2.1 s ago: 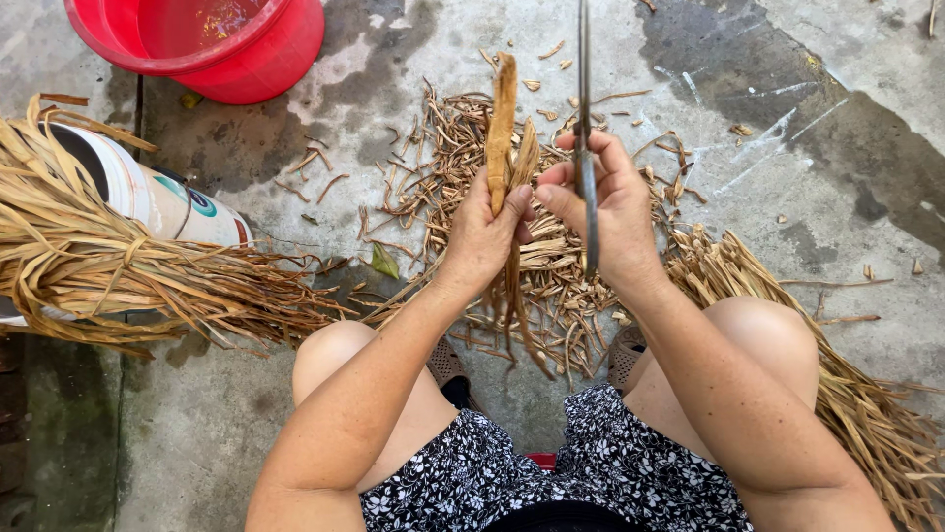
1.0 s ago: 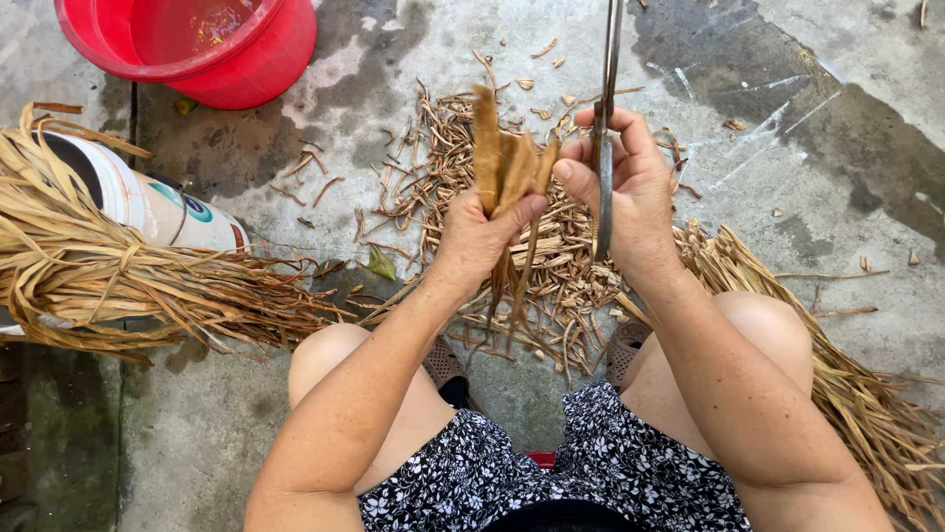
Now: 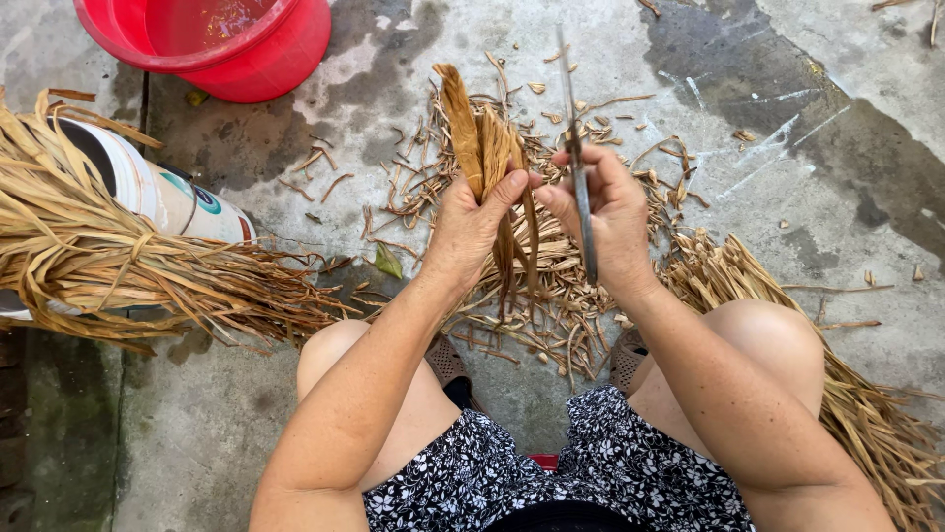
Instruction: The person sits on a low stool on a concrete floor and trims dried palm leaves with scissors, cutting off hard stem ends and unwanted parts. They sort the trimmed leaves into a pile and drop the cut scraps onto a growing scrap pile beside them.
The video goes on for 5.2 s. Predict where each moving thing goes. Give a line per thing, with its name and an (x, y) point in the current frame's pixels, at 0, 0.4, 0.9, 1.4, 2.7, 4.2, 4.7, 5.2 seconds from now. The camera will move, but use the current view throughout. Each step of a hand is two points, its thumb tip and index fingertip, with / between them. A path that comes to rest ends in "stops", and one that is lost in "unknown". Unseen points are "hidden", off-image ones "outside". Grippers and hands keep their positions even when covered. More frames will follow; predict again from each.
large metal scissors: (574, 151) (622, 127) (643, 117) (617, 131) (591, 183) (608, 155) (576, 196) (571, 204)
small bunch of dried palm leaves: (487, 180) (543, 210) (534, 217) (491, 202) (460, 189) (503, 205) (512, 215) (512, 223)
left hand: (517, 176)/(521, 169) (565, 220)/(553, 205) (539, 194)/(565, 202) (510, 172)/(511, 174) (507, 186)/(503, 171) (542, 197)/(535, 179) (548, 237)/(545, 223) (541, 266)/(533, 240)
right hand: (540, 193)/(557, 160) (567, 171)/(601, 128) (584, 166)/(605, 120) (568, 189)/(583, 142) (575, 235)/(583, 175) (571, 215)/(585, 152) (573, 263)/(585, 191) (574, 262)/(584, 201)

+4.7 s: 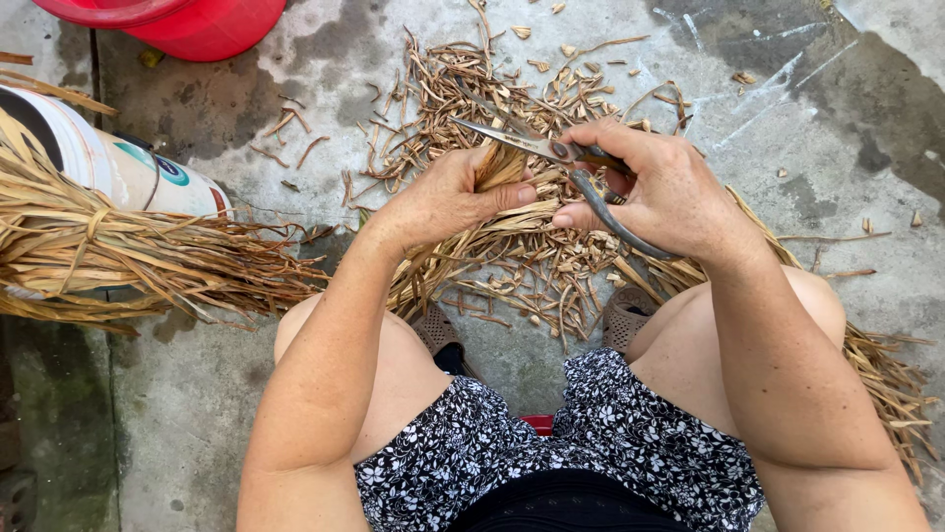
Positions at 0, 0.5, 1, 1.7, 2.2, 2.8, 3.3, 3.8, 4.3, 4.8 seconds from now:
large metal scissors: (561, 151) (557, 160) (543, 100) (606, 57) (753, 160) (871, 242) (736, 246) (786, 132) (564, 151) (686, 133)
small bunch of dried palm leaves: (495, 174) (495, 183) (494, 139) (566, 85) (714, 163) (836, 227) (744, 284) hidden hidden hidden
left hand: (533, 197)/(531, 182) (526, 227)/(518, 200) (523, 122)/(528, 103) (561, 171)/(546, 81) (527, 195)/(532, 110) (492, 210)/(500, 146) (482, 210)/(489, 156) (579, 498)/(569, 457) outside (520, 164)/(521, 158)
right hand: (559, 224)/(571, 145) (560, 222)/(570, 155) (517, 179)/(537, 104) (547, 106)/(592, 45) unknown

